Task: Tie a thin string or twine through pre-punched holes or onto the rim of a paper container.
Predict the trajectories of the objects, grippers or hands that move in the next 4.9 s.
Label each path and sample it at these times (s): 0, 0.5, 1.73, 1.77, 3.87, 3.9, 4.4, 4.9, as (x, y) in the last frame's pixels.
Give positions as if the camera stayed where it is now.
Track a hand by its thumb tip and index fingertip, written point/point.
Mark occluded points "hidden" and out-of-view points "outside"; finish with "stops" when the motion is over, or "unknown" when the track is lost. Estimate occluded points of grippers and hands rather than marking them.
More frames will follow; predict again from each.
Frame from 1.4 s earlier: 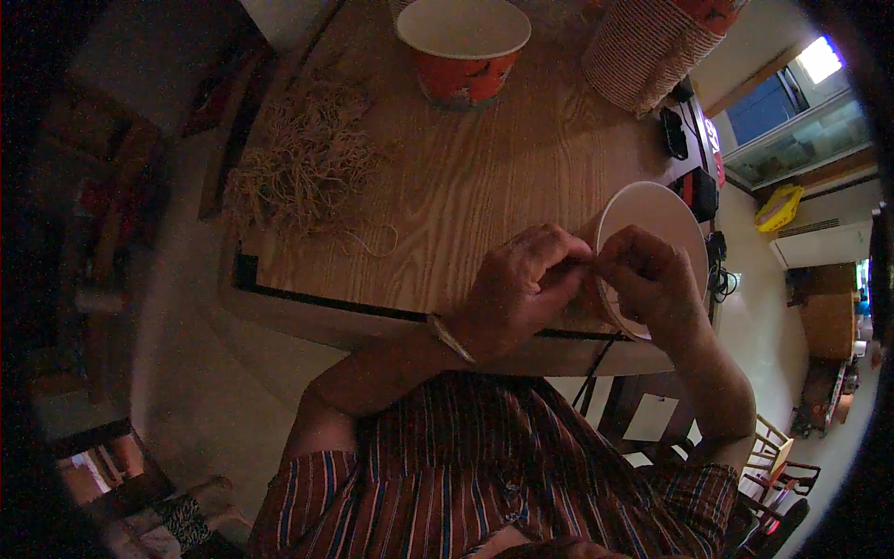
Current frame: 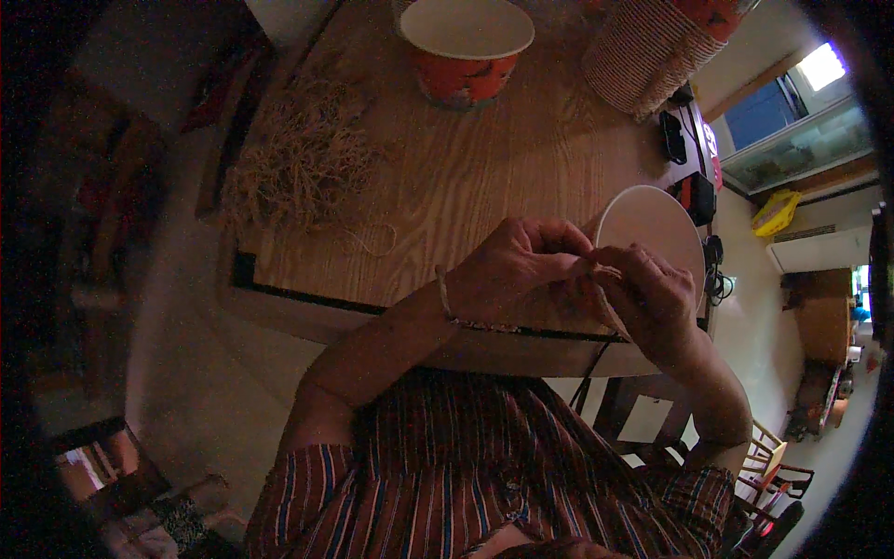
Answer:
short piece of tan twine: (601, 268) (602, 266) (601, 264) (602, 264) (606, 253) stops
right hand: (607, 279)/(602, 260) (609, 271)/(613, 253) (613, 259)/(612, 256) (613, 259)/(612, 255) (615, 249)/(617, 250) (615, 249)/(617, 249) (611, 249)/(613, 248) (615, 247)/(611, 245)

